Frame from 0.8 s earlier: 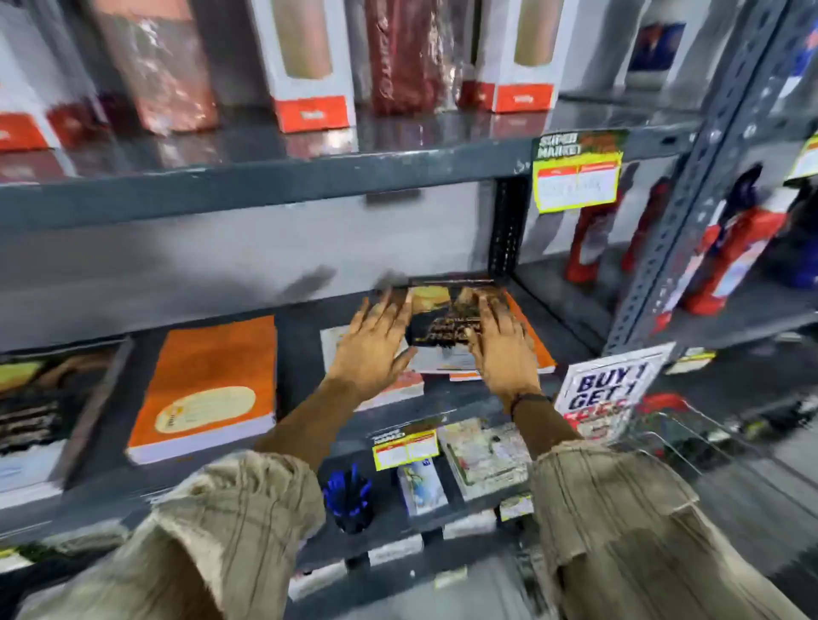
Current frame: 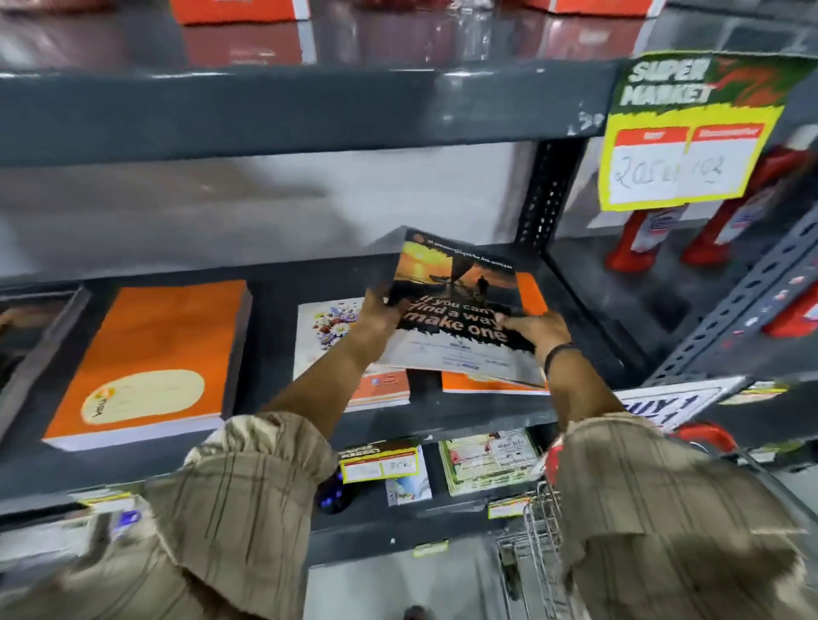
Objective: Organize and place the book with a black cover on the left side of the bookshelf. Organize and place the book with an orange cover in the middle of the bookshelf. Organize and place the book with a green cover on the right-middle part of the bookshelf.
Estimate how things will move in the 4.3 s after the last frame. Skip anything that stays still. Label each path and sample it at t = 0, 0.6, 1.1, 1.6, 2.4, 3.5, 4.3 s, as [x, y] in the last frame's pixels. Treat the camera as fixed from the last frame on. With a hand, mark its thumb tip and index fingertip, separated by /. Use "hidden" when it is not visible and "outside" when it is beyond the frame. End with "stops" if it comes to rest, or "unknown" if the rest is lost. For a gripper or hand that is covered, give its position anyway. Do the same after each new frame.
black-cover book with quote: [458, 311] outside outside [75, 310] stops
orange-cover notebook: [529, 298] [529, 298] [529, 298] [529, 298] [485, 318] [156, 344] [156, 344]
green Coffee notebook: hidden hidden hidden hidden hidden [477, 320] [462, 289]
left hand: [407, 303]/[399, 289] outside outside [220, 292]/[239, 287] [434, 322]/[433, 318] [250, 307]/[262, 300] [422, 296]/[430, 293]
right hand: [487, 317]/[507, 326] [58, 359]/[70, 340] outside [343, 291]/[349, 296] [515, 326]/[542, 310] [374, 292]/[384, 284] [477, 311]/[509, 289]

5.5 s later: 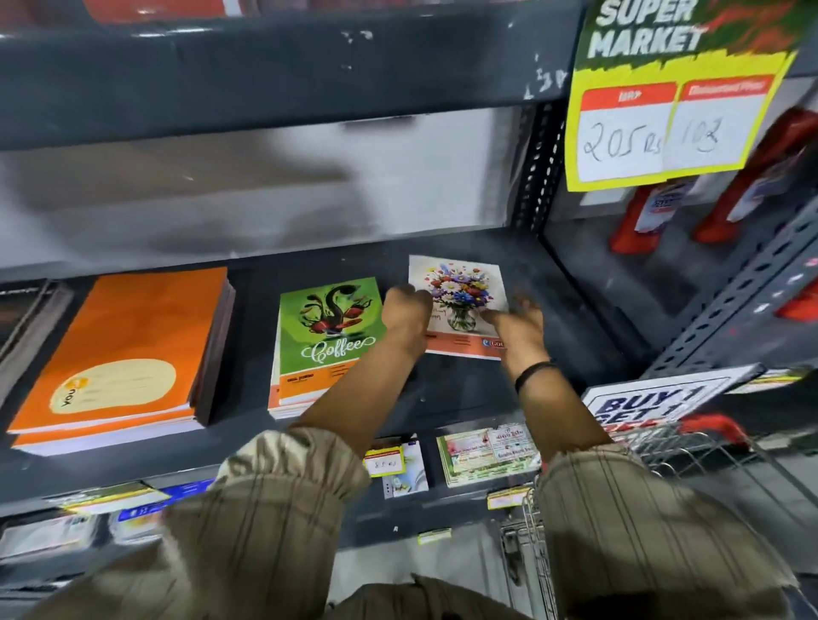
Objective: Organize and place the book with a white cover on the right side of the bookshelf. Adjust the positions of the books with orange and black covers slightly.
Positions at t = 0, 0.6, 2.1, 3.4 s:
white notebook with flower bouquet: [458, 304] [336, 322] [319, 338] [319, 338]
left hand: [422, 296]/[425, 296] [321, 355]/[296, 349] [183, 400]/[167, 361] outside
right hand: [469, 314]/[492, 293] [366, 338]/[408, 306] [279, 392]/[308, 305] outside

